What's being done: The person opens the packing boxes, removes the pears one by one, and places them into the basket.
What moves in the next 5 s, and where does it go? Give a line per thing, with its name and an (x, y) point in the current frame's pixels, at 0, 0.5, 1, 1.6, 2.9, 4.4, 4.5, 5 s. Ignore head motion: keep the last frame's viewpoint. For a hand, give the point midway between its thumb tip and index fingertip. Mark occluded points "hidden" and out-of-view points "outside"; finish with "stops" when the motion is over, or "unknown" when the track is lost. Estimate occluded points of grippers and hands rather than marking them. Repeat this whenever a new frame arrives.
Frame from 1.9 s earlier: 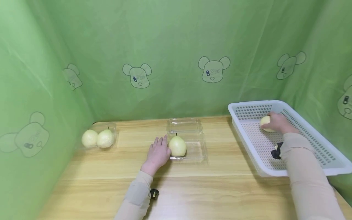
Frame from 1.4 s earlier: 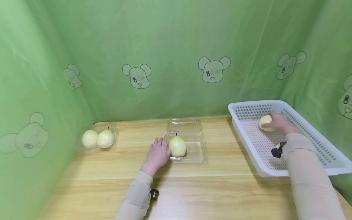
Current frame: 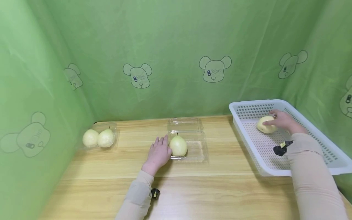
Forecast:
right hand: (274, 118) (276, 112) (279, 102) (278, 96) (242, 104) (194, 131) (192, 132) (186, 139)

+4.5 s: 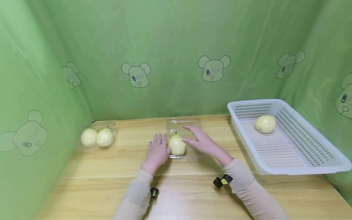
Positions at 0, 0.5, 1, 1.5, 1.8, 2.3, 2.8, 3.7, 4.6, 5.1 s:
pale yellow pear with stem: (177, 145) (177, 145) (176, 146) (176, 145) (176, 145) (176, 145) (177, 145) (183, 137) (189, 128) (197, 122)
right hand: (191, 132) (185, 138) (182, 142) (181, 144) (181, 144) (182, 143) (183, 143) (188, 136) (195, 127) (203, 121)

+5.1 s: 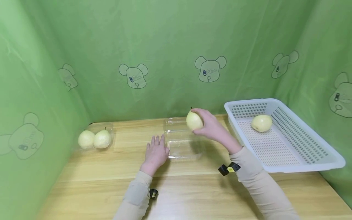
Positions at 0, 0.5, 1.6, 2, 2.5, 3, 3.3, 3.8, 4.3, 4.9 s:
pale yellow pear with stem: (195, 122) (203, 113) (229, 103) (236, 104) (240, 107) (242, 110) (242, 112) (242, 116) (242, 120) (242, 121)
right hand: (201, 121) (209, 113) (235, 104) (241, 103) (244, 106) (247, 108) (248, 110) (248, 114) (246, 119) (246, 120)

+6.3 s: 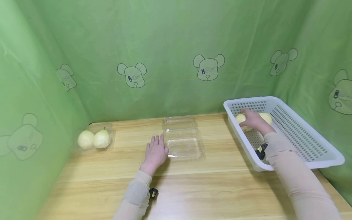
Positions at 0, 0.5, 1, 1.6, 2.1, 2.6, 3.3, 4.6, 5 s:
right hand: (248, 117) (249, 116) (251, 112) (255, 105) (257, 100) (256, 99) (242, 103) (214, 132) (211, 142)

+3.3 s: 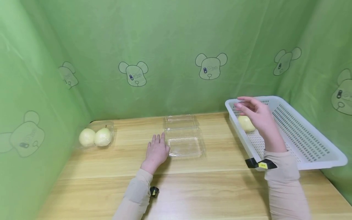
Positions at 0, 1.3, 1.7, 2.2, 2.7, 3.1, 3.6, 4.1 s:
open clear plastic clamshell box: (184, 136) (184, 136) (184, 136) (187, 136) (198, 135) (204, 135) (211, 134) (212, 134)
left hand: (174, 138) (175, 138) (175, 138) (179, 137) (188, 136) (196, 136) (202, 134) (189, 134)
right hand: (244, 102) (216, 132) (213, 141) (215, 144) (224, 145) (230, 142) (234, 140) (228, 140)

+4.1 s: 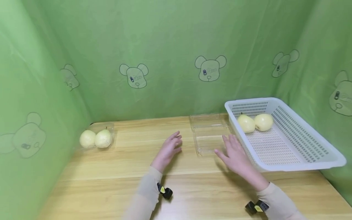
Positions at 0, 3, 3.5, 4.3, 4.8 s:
closed clear box with two pears: (96, 137) (97, 138) (102, 138) (121, 139) (136, 138)
right hand: (228, 141) (125, 132) (133, 134) (155, 136) (170, 138)

